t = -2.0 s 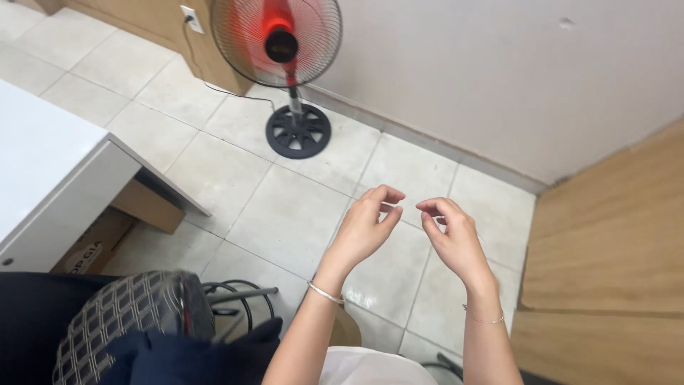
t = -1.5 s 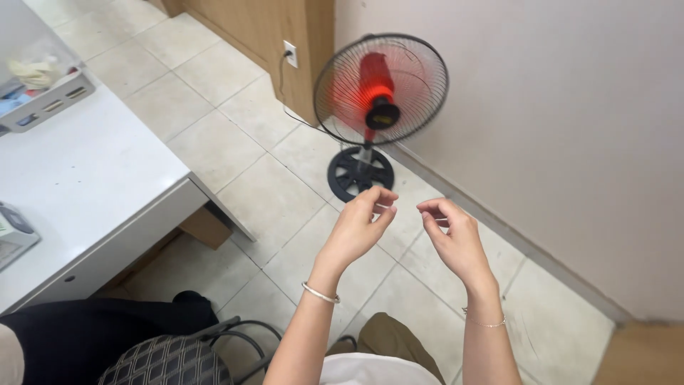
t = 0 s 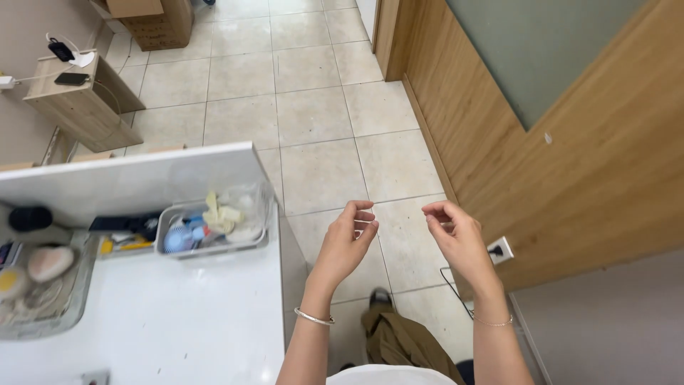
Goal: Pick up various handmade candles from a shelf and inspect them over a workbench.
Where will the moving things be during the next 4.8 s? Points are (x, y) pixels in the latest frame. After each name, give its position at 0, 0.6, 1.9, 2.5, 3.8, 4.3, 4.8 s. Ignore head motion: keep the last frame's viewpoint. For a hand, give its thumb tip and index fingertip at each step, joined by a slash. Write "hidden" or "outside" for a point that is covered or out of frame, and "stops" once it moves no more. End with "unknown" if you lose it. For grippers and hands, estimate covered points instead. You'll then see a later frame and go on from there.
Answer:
left hand: (375, 222)/(371, 207) (365, 54)/(363, 50) outside outside outside outside outside
right hand: (428, 217)/(425, 212) (401, 41)/(399, 41) outside outside outside outside outside

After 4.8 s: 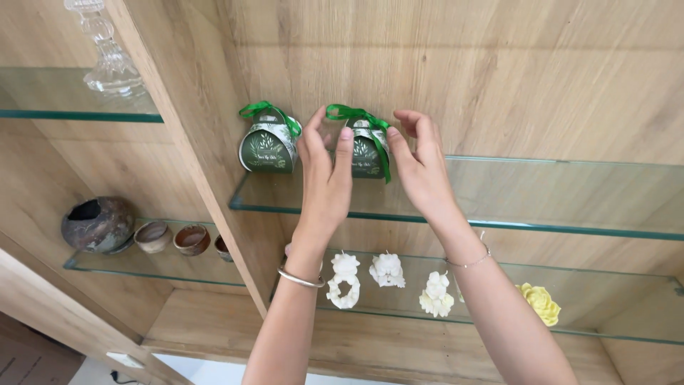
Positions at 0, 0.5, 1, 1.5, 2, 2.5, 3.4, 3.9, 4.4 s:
green leaf-print gift box with ribbon: (366, 148) (376, 165) (391, 176) outside outside outside hidden hidden hidden
left hand: (345, 131)/(324, 109) (392, 170)/(362, 148) (410, 204)/(371, 147) outside/(582, 325) outside outside unknown
right hand: (392, 132)/(399, 115) (400, 130)/(390, 134) (430, 143)/(410, 145) outside/(671, 356) outside outside unknown

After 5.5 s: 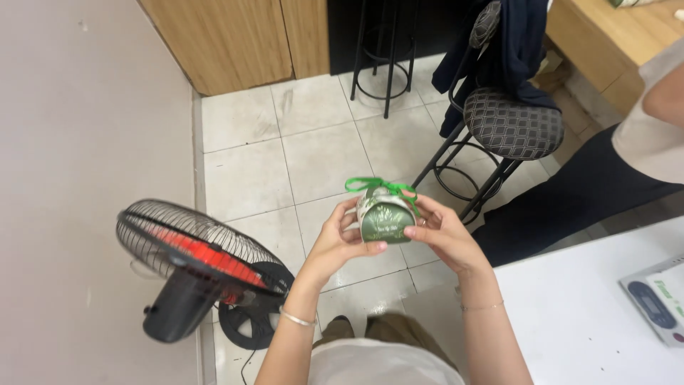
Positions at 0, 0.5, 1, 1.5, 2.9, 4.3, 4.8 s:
green leaf-print gift box with ribbon: (386, 215) (400, 50) outside outside outside outside outside
left hand: (383, 247)/(365, 198) (399, 64)/(385, 46) outside outside outside outside outside
right hand: (405, 233)/(399, 195) (414, 60)/(410, 43) outside outside outside outside outside

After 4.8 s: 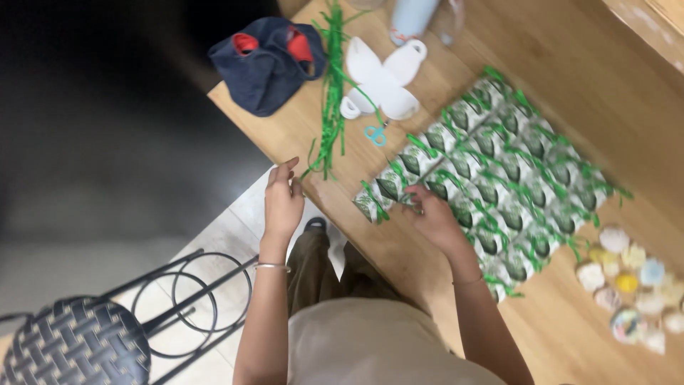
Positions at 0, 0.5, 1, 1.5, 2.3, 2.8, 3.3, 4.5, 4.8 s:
left hand: (296, 181)/(296, 159) (217, 259)/(203, 240) outside outside outside outside outside outside outside
right hand: (405, 210)/(407, 190) (316, 212)/(310, 198) (162, 384)/(153, 370) outside outside outside outside outside outside

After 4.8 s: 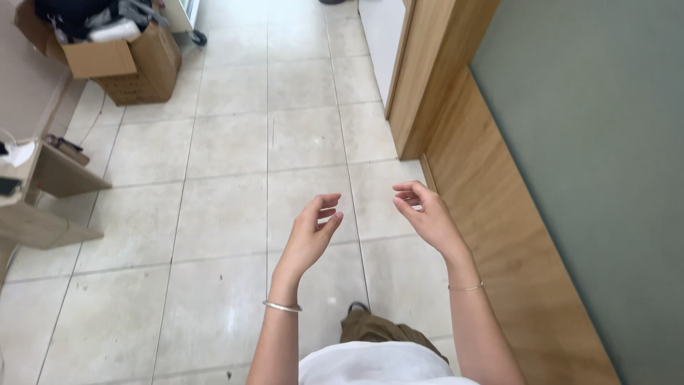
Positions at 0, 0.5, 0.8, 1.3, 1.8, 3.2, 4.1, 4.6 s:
left hand: (340, 213)/(339, 197) (337, 69)/(337, 63) outside outside outside outside outside outside
right hand: (396, 200)/(394, 191) (385, 63)/(384, 59) (373, 1)/(373, 0) outside outside outside outside outside

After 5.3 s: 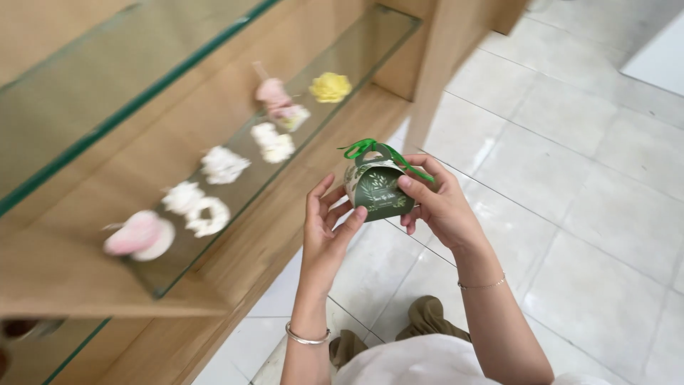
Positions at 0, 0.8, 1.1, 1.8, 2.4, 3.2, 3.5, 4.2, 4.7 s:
green leaf-print gift box with ribbon: (378, 186) (638, 88) (660, 31) outside outside outside outside outside outside
left hand: (363, 210)/(333, 176) (615, 87)/(595, 89) (644, 23)/(624, 33) outside outside outside outside outside outside
right hand: (403, 177)/(397, 166) (654, 101)/(647, 91) (677, 41)/(675, 44) outside outside outside outside outside outside

